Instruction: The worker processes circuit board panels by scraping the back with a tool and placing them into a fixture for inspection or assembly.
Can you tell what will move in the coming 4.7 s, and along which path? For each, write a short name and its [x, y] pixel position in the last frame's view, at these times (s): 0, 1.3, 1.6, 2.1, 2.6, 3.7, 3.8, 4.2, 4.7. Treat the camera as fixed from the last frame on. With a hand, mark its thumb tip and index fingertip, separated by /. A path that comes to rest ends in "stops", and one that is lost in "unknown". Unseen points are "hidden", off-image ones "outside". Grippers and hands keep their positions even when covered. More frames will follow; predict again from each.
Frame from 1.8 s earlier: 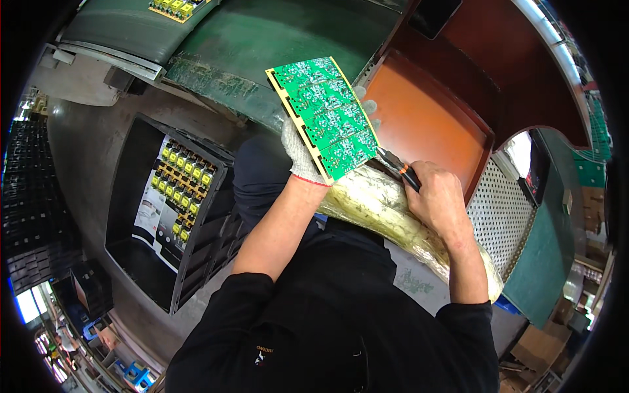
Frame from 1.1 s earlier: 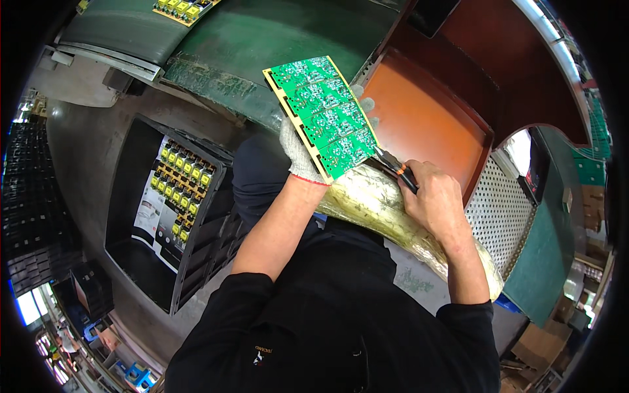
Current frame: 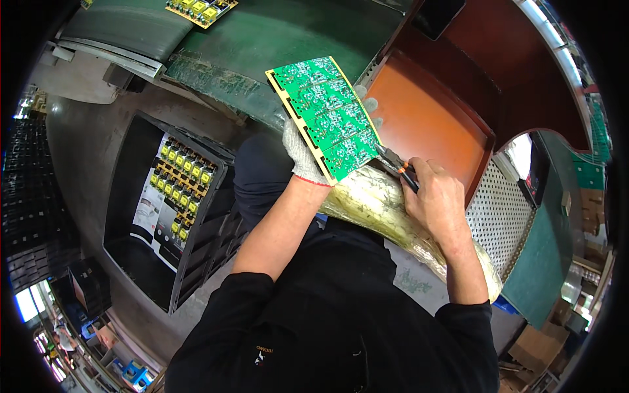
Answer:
green circuit board panel with yellow components: [325, 115] [329, 116] [329, 117] [334, 126] [336, 126] [338, 127] stops
cutting pliers with black and orange handles: [400, 167] [393, 149] [392, 145] [388, 134] stops
left hand: [288, 99]/[339, 78] [292, 99]/[344, 78] [294, 99]/[346, 78] [304, 100]/[354, 86] [307, 101]/[356, 88] [309, 100]/[357, 87] stops
right hand: [408, 180]/[414, 166] [403, 164]/[409, 157] [403, 161]/[410, 154] [399, 146]/[404, 139] [398, 152]/[406, 152] [403, 148]/[407, 143] [403, 145]/[407, 141] [400, 149]/[405, 143] [396, 146]/[406, 140]

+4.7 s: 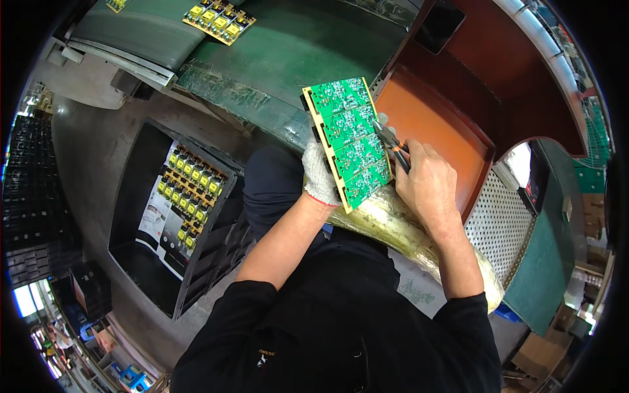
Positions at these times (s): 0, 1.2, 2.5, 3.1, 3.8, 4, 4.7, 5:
green circuit board panel with yellow components: [349, 140] [352, 141] [341, 136] [335, 133] stops
cutting pliers with black and orange handles: [395, 146] [395, 127] [413, 151] [393, 193] [391, 196] [392, 183] [382, 171] [378, 175]
left hand: [319, 114]/[367, 104] [317, 120]/[350, 110] [313, 114]/[357, 101] [298, 119]/[347, 98] [299, 120]/[337, 95] [300, 118]/[340, 95] stops
right hand: [400, 159]/[409, 153] [403, 140]/[410, 139] [413, 160]/[418, 155] [400, 206]/[404, 196] [398, 209]/[402, 198] [396, 200]/[401, 189] [395, 187]/[399, 179] [392, 189]/[398, 184]

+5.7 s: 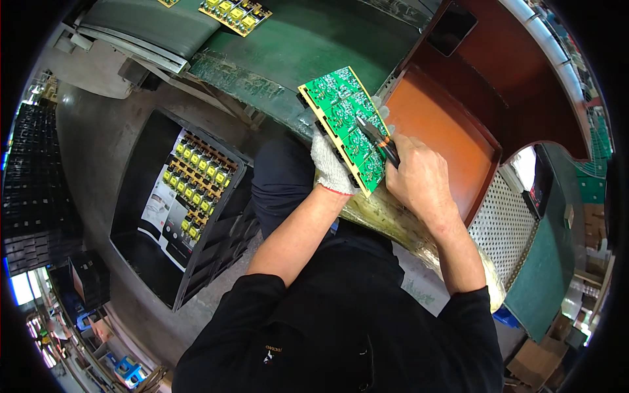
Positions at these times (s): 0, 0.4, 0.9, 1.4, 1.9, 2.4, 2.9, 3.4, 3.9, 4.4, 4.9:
green circuit board panel with yellow components: [347, 126] [346, 125] [351, 127] [351, 125] [351, 124] [354, 127] [358, 129] [419, 139] [517, 206] [529, 282] [518, 277]
cutting pliers with black and orange handles: [382, 142] [386, 142] [384, 148] [377, 118] [377, 119] [377, 125] [429, 153] [478, 181] stops
left hand: [317, 111]/[359, 90] [318, 109]/[360, 89] [319, 111]/[362, 92] [316, 113]/[357, 97] [323, 111]/[363, 95] [325, 110]/[365, 94] [324, 108]/[372, 95] [410, 127]/[397, 100] [480, 186]/[472, 137] [398, 114]/[419, 109] [394, 111]/[417, 112]
right hand: [397, 157]/[397, 145] [397, 158]/[396, 148] [396, 164]/[396, 148] [392, 135]/[391, 118] [391, 138]/[390, 121] [390, 139]/[391, 126] [426, 165]/[442, 158] [429, 171]/[439, 141] [534, 220]/[535, 209] [539, 286]/[538, 283] [527, 280]/[527, 277]

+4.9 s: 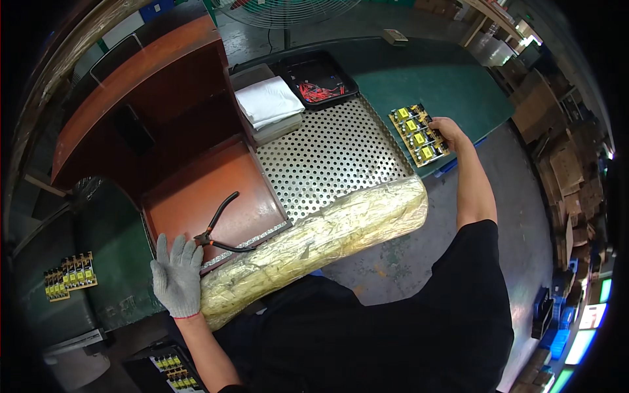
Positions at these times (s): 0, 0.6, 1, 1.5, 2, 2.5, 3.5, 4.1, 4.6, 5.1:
cutting pliers with black and orange handles: [211, 236] [211, 236] [211, 236] [195, 253] [227, 239] [207, 215] [148, 239] [209, 256] [211, 265] [209, 270]
green circuit board panel with yellow components: [80, 272] [80, 272] [80, 272] [80, 272] [83, 268] [90, 260] [175, 251] [165, 279] [165, 283] [163, 285]
left hand: [151, 263]/[164, 234] [151, 263]/[165, 236] [147, 267]/[163, 242] [97, 302]/[99, 297] [83, 284]/[84, 280] [82, 269]/[81, 262] [147, 254]/[170, 229] [143, 282]/[150, 251] [144, 289]/[149, 253] [144, 292]/[149, 254]
right hand: [428, 124]/[426, 123] [427, 121]/[430, 125] [286, 167]/[282, 136] [243, 246]/[220, 222] [258, 233]/[249, 229] [236, 214]/[236, 215] [185, 242]/[185, 232] [238, 243]/[234, 232] [241, 249]/[231, 238] [240, 256]/[233, 242]

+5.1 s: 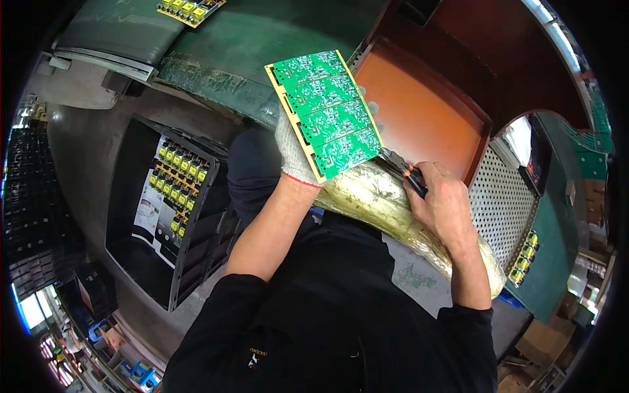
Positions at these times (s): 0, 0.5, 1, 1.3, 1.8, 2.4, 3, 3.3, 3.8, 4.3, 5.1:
cutting pliers with black and orange handles: [406, 171] [404, 172] [405, 171] [405, 170] [405, 168] [405, 165] [403, 169] [404, 166] [406, 163] [400, 152] [397, 152]
right hand: [410, 184]/[418, 169] [406, 188]/[418, 175] [411, 184]/[421, 182] [411, 182]/[420, 180] [412, 178]/[419, 172] [412, 178]/[419, 168] [409, 181]/[418, 171] [410, 181]/[419, 171] [411, 178]/[417, 169] [405, 165]/[412, 154] [400, 167]/[409, 156]

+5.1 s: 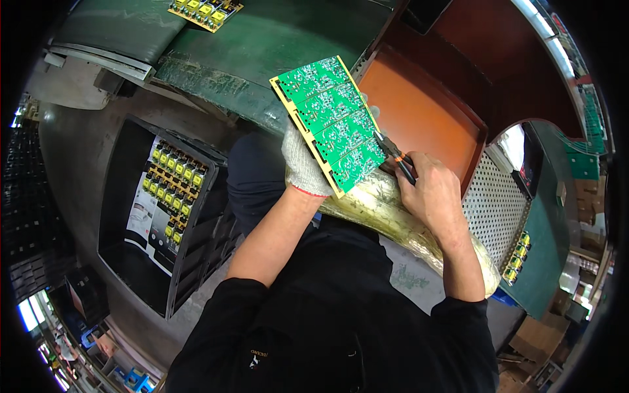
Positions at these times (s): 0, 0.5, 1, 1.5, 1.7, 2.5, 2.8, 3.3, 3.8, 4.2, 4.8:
cutting pliers with black and orange handles: [399, 157] [399, 158] [399, 155] [399, 150] [396, 155] [399, 151] [391, 134] stops
right hand: [402, 172]/[410, 162] [403, 171]/[411, 166] [405, 173]/[411, 164] [405, 168]/[410, 157] [403, 167]/[408, 155] [402, 163]/[410, 157] [396, 146]/[405, 142] [397, 147]/[406, 147] [398, 139]/[408, 137] [396, 147]/[407, 140] [396, 146]/[407, 143]

